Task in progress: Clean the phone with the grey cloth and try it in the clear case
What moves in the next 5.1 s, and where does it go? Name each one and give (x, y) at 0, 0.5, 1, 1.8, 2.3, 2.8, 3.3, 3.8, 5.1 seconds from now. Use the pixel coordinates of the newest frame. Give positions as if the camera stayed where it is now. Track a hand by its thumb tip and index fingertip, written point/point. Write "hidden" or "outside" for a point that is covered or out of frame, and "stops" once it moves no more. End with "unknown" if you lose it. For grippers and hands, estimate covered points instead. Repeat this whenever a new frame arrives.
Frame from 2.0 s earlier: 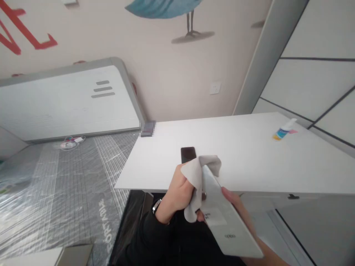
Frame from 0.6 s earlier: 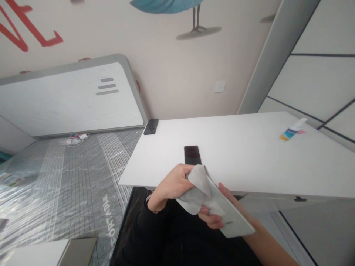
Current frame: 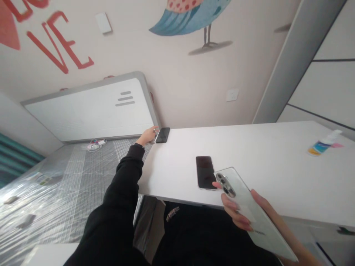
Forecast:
white phone with black screen: (252, 212) (252, 201) (182, 164) (186, 169) (192, 168) stops
grey cloth: hidden hidden (166, 195) (162, 194) (160, 193) (203, 194) (249, 167) (250, 165) (250, 165)
lilac phone: (206, 172) (206, 172) (206, 172) (206, 172) (206, 172) (206, 172) (208, 170) (213, 187) (217, 213)
clear phone case: (206, 173) (206, 173) (206, 173) (206, 173) (206, 173) (206, 173) (207, 169) (211, 186) (214, 212)
left hand: (161, 130)/(160, 129) (156, 127)/(156, 126) (180, 177)/(180, 173) (181, 186)/(176, 168) (164, 183)/(167, 165) (197, 193)/(201, 160) (213, 190)/(212, 173) (221, 212)/(214, 197) (196, 203)/(214, 188)
right hand: (248, 190)/(216, 186) (244, 175)/(226, 177) (181, 158)/(183, 148) (186, 158)/(187, 154) outside (265, 253)/(253, 232) (248, 161)/(253, 163) (229, 172)/(224, 168) (231, 212)/(219, 207)

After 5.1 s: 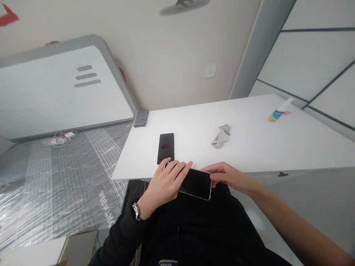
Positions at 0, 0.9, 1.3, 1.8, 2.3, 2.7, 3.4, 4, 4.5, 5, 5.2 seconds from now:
lilac phone: (191, 183) (188, 186) (186, 188) (184, 182) (181, 165) (182, 165) (187, 169) (185, 175) (145, 165) (139, 163) (144, 163)
clear phone case: (191, 183) (187, 186) (186, 188) (184, 182) (180, 166) (181, 166) (186, 170) (187, 176) (183, 166) (187, 150) (185, 142)
left hand: (176, 178)/(191, 162) (173, 177)/(192, 167) (175, 177)/(191, 168) (172, 174)/(188, 160) (168, 166)/(178, 149) (170, 166)/(178, 149) (171, 173)/(182, 149) (194, 199)/(186, 153) (157, 173)/(156, 153) (133, 170)/(153, 149) (132, 173)/(158, 149)
right hand: (205, 179)/(196, 178) (202, 191)/(192, 186) (204, 193)/(188, 188) (203, 183)/(192, 178) (195, 180)/(184, 163) (195, 177)/(185, 163) (195, 179)/(192, 175) (202, 182)/(193, 178) (200, 164)/(194, 163) (193, 136)/(188, 135) (193, 133)/(189, 131)

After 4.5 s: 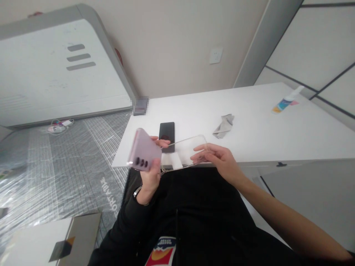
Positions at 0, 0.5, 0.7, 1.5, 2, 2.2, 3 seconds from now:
grey cloth: (224, 126) (224, 126) (224, 126) (237, 133) (225, 141) (234, 132) (234, 126)
lilac phone: (145, 151) (139, 149) (144, 150) (182, 158) (190, 159) (188, 161) (188, 162)
clear phone case: (184, 153) (188, 139) (187, 130) stops
left hand: (157, 160)/(156, 140) (133, 156)/(153, 137) (132, 159)/(158, 137) (168, 145)/(197, 151) (177, 145)/(200, 145) stops
right hand: (201, 152)/(194, 152) (194, 126)/(189, 124) (194, 122)/(190, 120) (241, 120)/(234, 130) (229, 132)/(234, 144) (242, 129)/(245, 132) (236, 117)/(241, 126)

